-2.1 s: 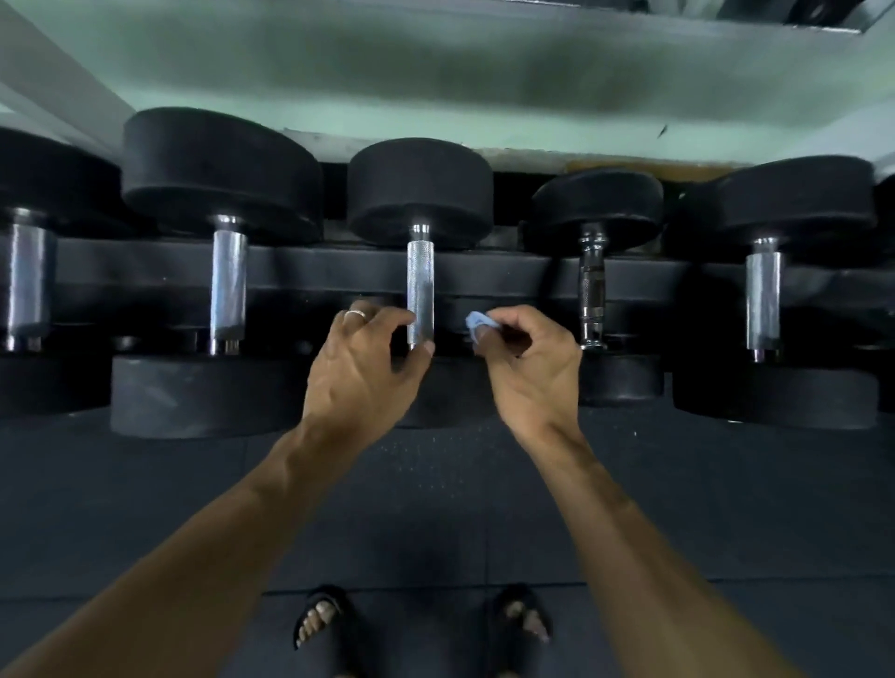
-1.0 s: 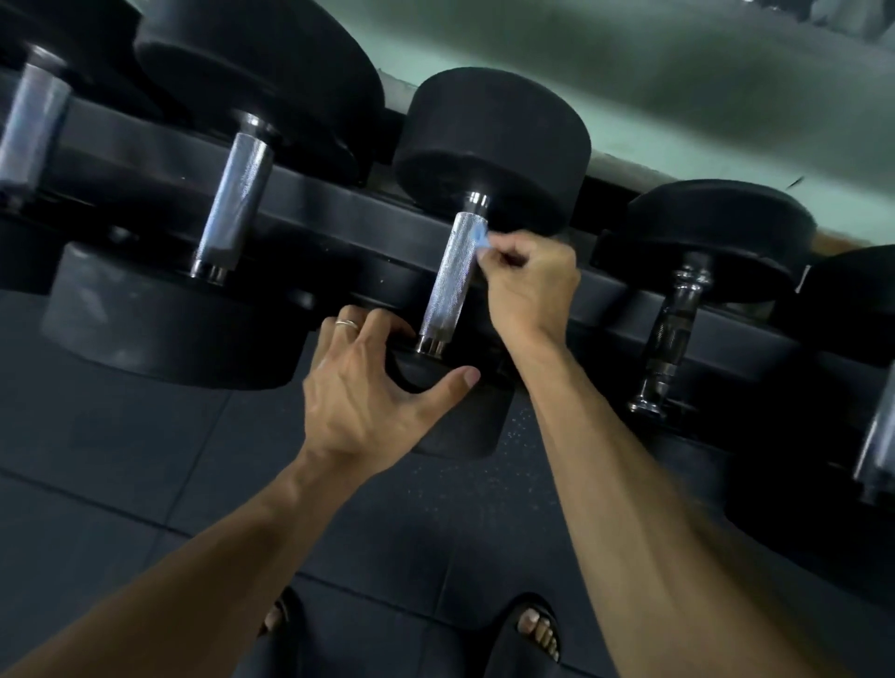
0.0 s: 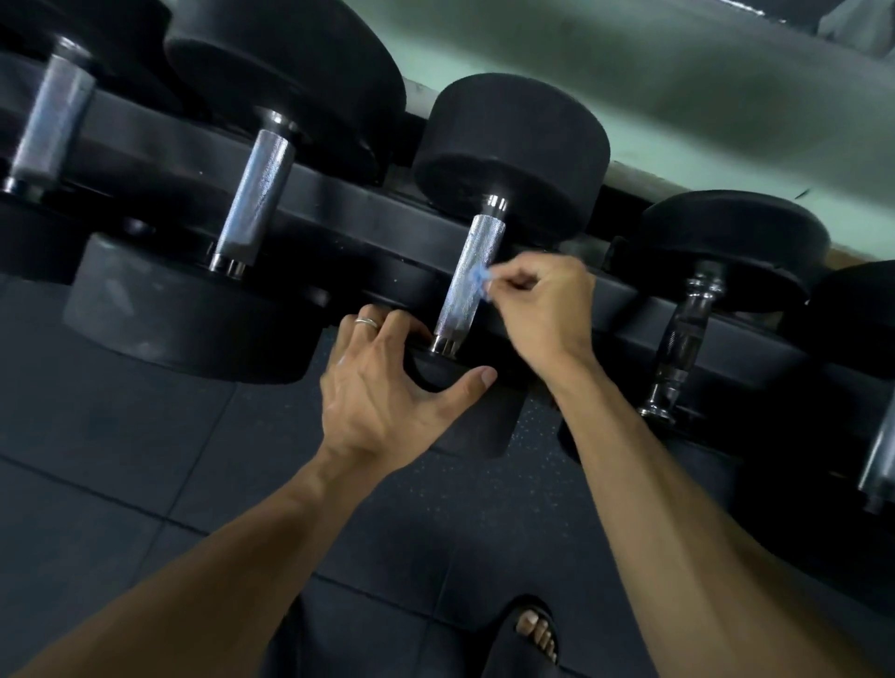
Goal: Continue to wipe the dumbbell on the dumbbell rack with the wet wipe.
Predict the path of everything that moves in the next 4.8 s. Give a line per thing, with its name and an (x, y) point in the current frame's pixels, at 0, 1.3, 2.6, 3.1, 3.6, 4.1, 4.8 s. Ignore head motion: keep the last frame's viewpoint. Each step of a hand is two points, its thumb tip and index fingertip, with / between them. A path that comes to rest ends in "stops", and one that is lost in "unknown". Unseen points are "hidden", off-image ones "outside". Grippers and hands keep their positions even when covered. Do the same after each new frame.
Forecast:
small blue wet wipe: (484, 280) (494, 267) (473, 336) (484, 301) (500, 254) (502, 244) (439, 319)
right hand: (486, 285)/(479, 280) (489, 286)/(491, 274) (474, 354)/(457, 343) (477, 319)/(467, 303) (499, 283)/(479, 253) (523, 247)/(482, 242) (520, 259)/(448, 322)

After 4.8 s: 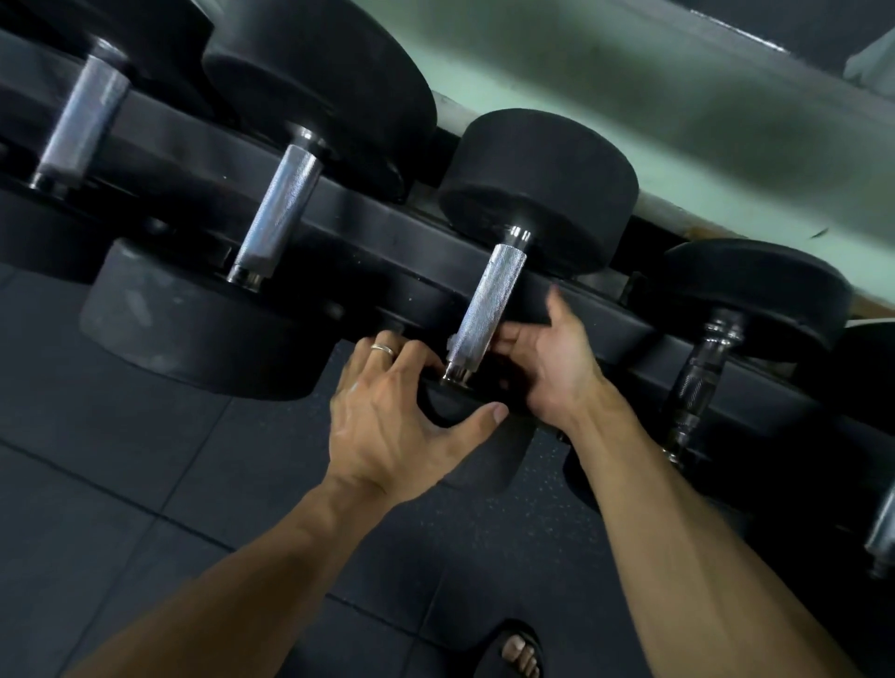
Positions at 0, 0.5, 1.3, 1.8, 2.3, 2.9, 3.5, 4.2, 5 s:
small blue wet wipe: (453, 343) (453, 330) (499, 335) (499, 348) (461, 260) (497, 249) (476, 299) (452, 359) (480, 280)
left hand: (501, 403)/(437, 377) (503, 403)/(437, 378) (504, 401)/(438, 373) (487, 374)/(476, 317) (469, 268)/(469, 253) (484, 269)/(502, 251) (464, 309)/(486, 301) (440, 356)/(437, 345) (474, 299)/(485, 274)
right hand: (539, 289)/(461, 346) (567, 276)/(459, 324) (502, 334)/(490, 329) (519, 347)/(497, 332) (493, 390)/(526, 382) (447, 378)/(520, 385) (449, 375)/(513, 386) (453, 374)/(514, 390) (456, 374)/(514, 392)

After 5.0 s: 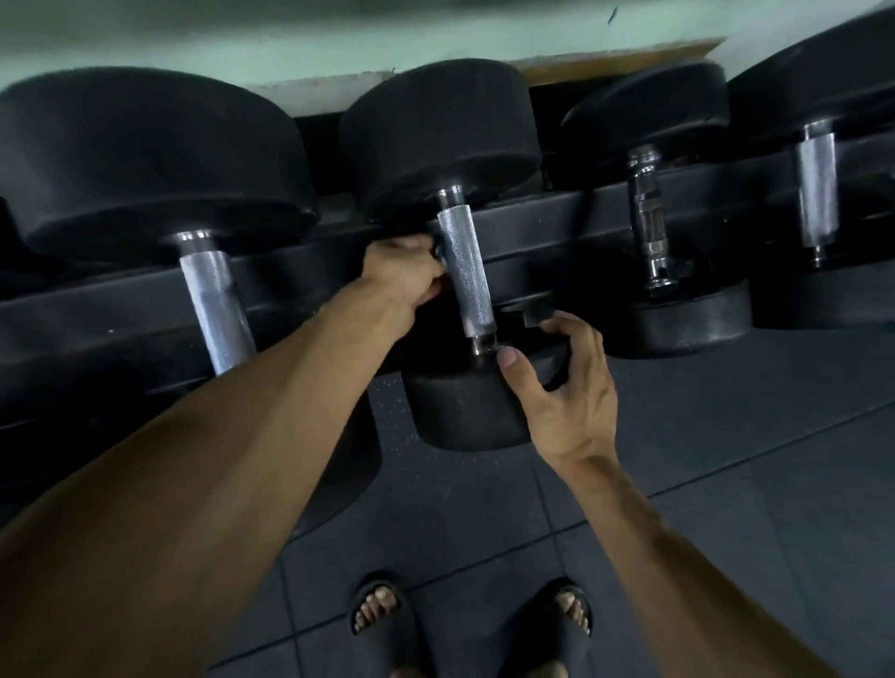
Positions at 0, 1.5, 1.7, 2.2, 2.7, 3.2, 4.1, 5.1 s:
small blue wet wipe: (438, 253) (446, 254) (463, 336) (463, 313) (450, 243) (449, 213) (492, 274) (495, 293)
left hand: (441, 272)/(440, 246) (443, 272)/(437, 254) (453, 337)/(458, 324) (468, 319)/(460, 304) (461, 261)/(448, 247) (453, 221)/(448, 207) (474, 282)/(489, 266) (489, 285)/(504, 276)

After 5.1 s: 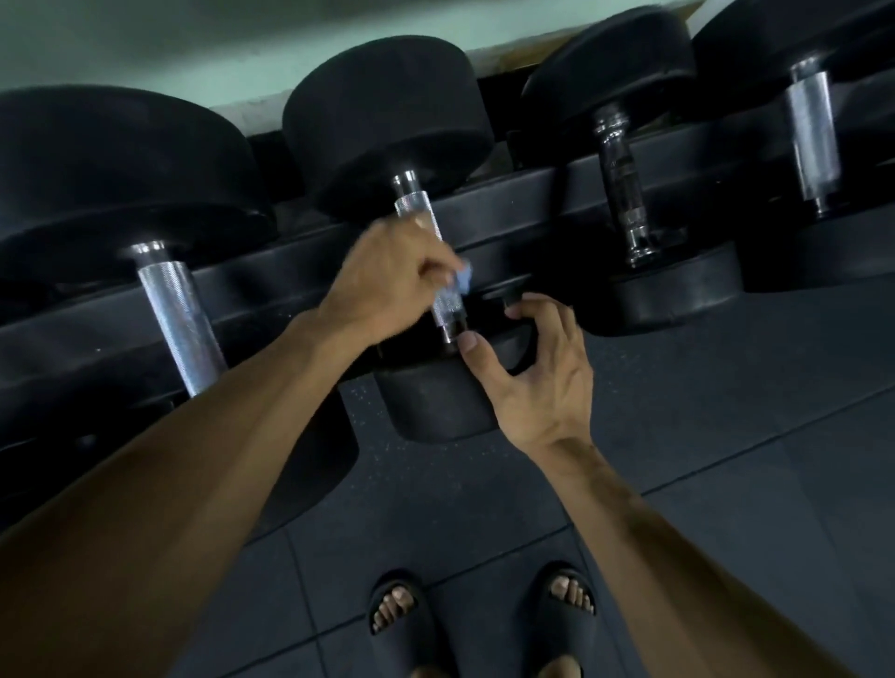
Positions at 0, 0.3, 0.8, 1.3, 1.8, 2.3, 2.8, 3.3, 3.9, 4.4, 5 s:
small blue wet wipe: (460, 278) (449, 242) (443, 335) (290, 383) (88, 374) (232, 298) (207, 294) (206, 325) (195, 302) (230, 385) (189, 293)
left hand: (453, 270)/(467, 260) (441, 241)/(454, 231) (433, 331)/(451, 316) (266, 385)/(266, 377) (44, 408)/(73, 386) (149, 427)/(176, 445) (150, 420)/(176, 438) (150, 423)/(174, 438) (151, 424)/(177, 435) (171, 448)/(148, 426) (171, 446)/(151, 433)
right hand: (466, 332)/(504, 310) (466, 334)/(505, 307) (454, 338)/(503, 287) (315, 386)/(295, 356) (128, 386)/(108, 352) (238, 300)/(228, 286) (221, 305)/(204, 298) (215, 319)/(201, 313) (205, 310)/(194, 306) (246, 388)/(230, 386) (200, 290)/(183, 290)

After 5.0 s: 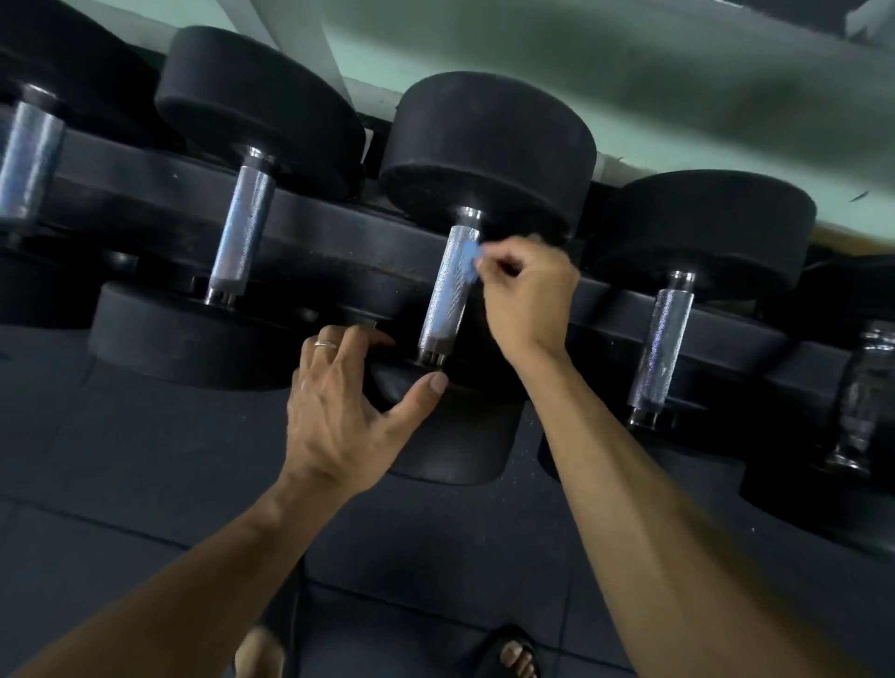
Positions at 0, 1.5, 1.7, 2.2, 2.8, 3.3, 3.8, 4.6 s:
small blue wet wipe: (474, 261) (483, 262) (475, 288) (479, 274) (441, 251) (482, 282) (484, 275) (487, 262)
right hand: (481, 263)/(474, 257) (477, 284)/(486, 264) (468, 306)/(471, 290) (470, 297)/(470, 274) (503, 256)/(450, 260) (518, 260)/(466, 263) (497, 274)/(451, 334) (519, 255)/(471, 246)

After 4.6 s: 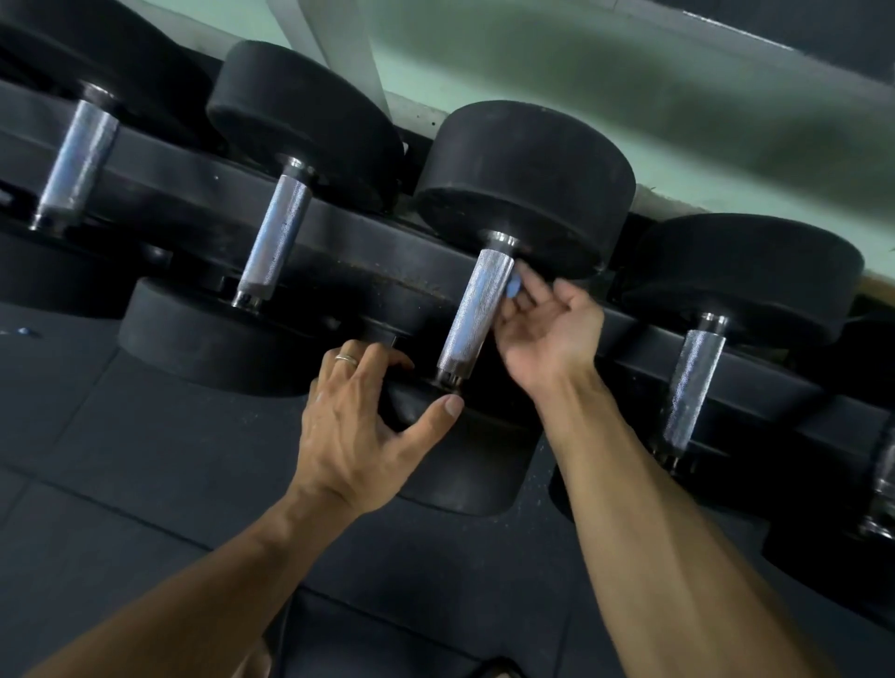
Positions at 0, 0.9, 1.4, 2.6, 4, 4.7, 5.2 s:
small blue wet wipe: (513, 287) (500, 344) (472, 378) (473, 257) (484, 258) hidden hidden
left hand: (454, 392)/(411, 366) (454, 393)/(410, 370) (454, 364)/(460, 358) (476, 261)/(472, 247) (474, 288)/(487, 263) (455, 331)/(472, 315) (439, 385)/(454, 373)
right hand: (547, 282)/(499, 269) (507, 347)/(493, 329) (479, 388)/(494, 369) (390, 352)/(514, 388) (405, 360)/(479, 393) stops

